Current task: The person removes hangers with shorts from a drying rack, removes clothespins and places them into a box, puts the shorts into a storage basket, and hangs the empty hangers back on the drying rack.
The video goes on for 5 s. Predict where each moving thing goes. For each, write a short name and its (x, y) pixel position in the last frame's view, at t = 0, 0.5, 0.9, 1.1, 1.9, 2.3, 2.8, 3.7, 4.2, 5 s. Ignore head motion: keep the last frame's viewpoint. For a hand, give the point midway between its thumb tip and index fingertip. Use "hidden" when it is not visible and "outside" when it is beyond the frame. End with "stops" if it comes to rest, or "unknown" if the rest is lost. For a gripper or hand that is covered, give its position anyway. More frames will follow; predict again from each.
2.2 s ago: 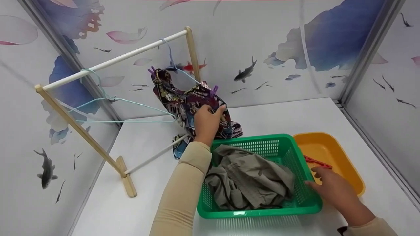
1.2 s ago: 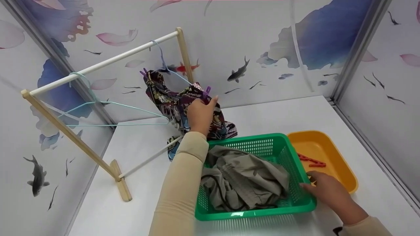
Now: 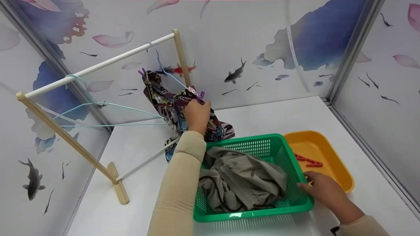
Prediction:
purple clothespin: (201, 97) (196, 100) (193, 103) (189, 104) (183, 106) (181, 108) (182, 110) (177, 113) (176, 115) (174, 116)
purple clothespin: (142, 72) (145, 71) (151, 68) (153, 67) (154, 66) (152, 64) (152, 61) (148, 55) stops
left hand: (210, 106) (207, 109) (203, 111) (200, 111) (194, 112) (195, 114) (195, 117) (191, 120) (189, 122) (186, 122)

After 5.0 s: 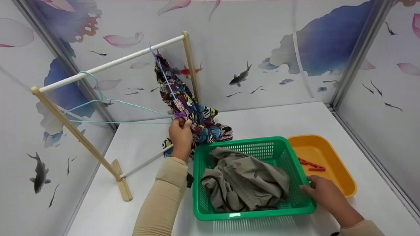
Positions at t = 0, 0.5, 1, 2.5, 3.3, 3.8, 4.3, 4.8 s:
colorful patterned shorts: (188, 109) (189, 109) (188, 110) (185, 115) (184, 122) (188, 126) (199, 130) (211, 136)
light blue wire hanger: (165, 75) (167, 73) (163, 74) (161, 83) (163, 93) (168, 95) (180, 94) (196, 97)
purple clothespin: (180, 115) (180, 116) (177, 119) (170, 137) (161, 154) (157, 159) (158, 159) (162, 160)
purple clothespin: (156, 54) (159, 49) (158, 50) (162, 56) (175, 62) (189, 65) (218, 64) (246, 69)
left hand: (192, 122) (192, 122) (189, 125) (182, 143) (171, 160) (167, 165) (166, 165) (171, 168)

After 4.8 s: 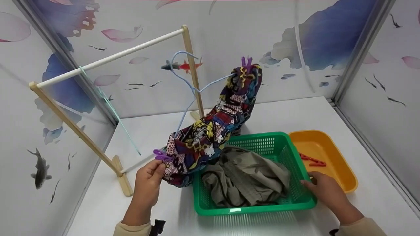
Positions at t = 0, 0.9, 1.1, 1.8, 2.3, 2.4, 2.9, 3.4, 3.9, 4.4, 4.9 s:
colorful patterned shorts: (211, 131) (220, 147) (224, 150) (230, 159) stops
light blue wire hanger: (196, 92) (216, 112) (222, 120) (236, 138) stops
purple clothespin: (163, 156) (169, 161) (171, 164) (178, 166) (179, 163) stops
purple clothespin: (247, 64) (277, 97) (283, 107) (295, 143) (293, 140) (293, 141) (291, 143) (292, 145) stops
left hand: (171, 164) (174, 170) (175, 173) (177, 174) (181, 172) (182, 171) (182, 169) stops
right hand: (305, 179) (304, 179) (305, 179) (305, 180) (305, 171) (305, 166) (303, 151) (294, 147) (291, 143) (291, 145) (292, 147)

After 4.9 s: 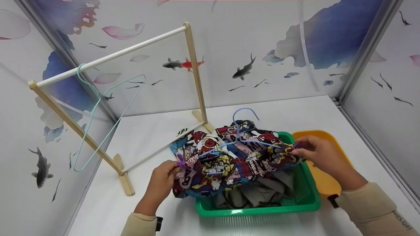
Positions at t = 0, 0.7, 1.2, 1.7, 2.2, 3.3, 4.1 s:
light blue wire hanger: (239, 140) (238, 139) (237, 141) (235, 140) (234, 140) (230, 134) (231, 135)
purple clothespin: (297, 147) (297, 146) (297, 146) (298, 145) (304, 139) (312, 133) (313, 133)
left hand: (185, 168) (181, 169) (178, 171) (176, 170) (174, 167) stops
right hand: (295, 149) (295, 149) (296, 149) (298, 148) (304, 143) (308, 136) (310, 136)

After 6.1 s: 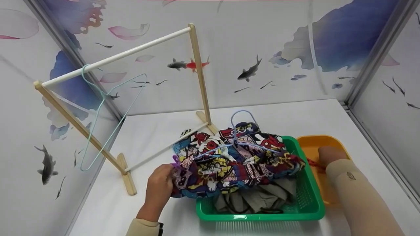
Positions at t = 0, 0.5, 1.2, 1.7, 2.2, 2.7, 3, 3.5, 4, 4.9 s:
light blue wire hanger: (235, 143) (235, 143) (236, 142) (236, 142) (238, 141) (239, 141) (239, 141) (240, 142) (240, 140) (243, 143)

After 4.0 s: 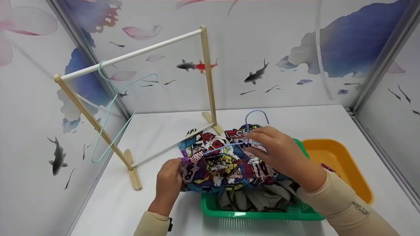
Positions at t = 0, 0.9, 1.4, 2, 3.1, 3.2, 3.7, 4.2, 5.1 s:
colorful patterned shorts: (236, 163) (240, 160) (242, 158) (243, 158) (243, 159) (243, 159) (243, 158) (243, 158) (235, 163)
light blue wire hanger: (247, 139) (250, 142) (251, 143) (252, 145) (253, 144) (253, 144) (253, 143) (252, 143) (251, 134)
purple clothespin: (185, 158) (186, 158) (187, 159) (188, 161) (189, 161) (189, 161) (190, 159) (196, 154) (231, 150)
right hand: (248, 145) (203, 156) (192, 160) (190, 158) (192, 163) (192, 162) (192, 160) (198, 155) (234, 151)

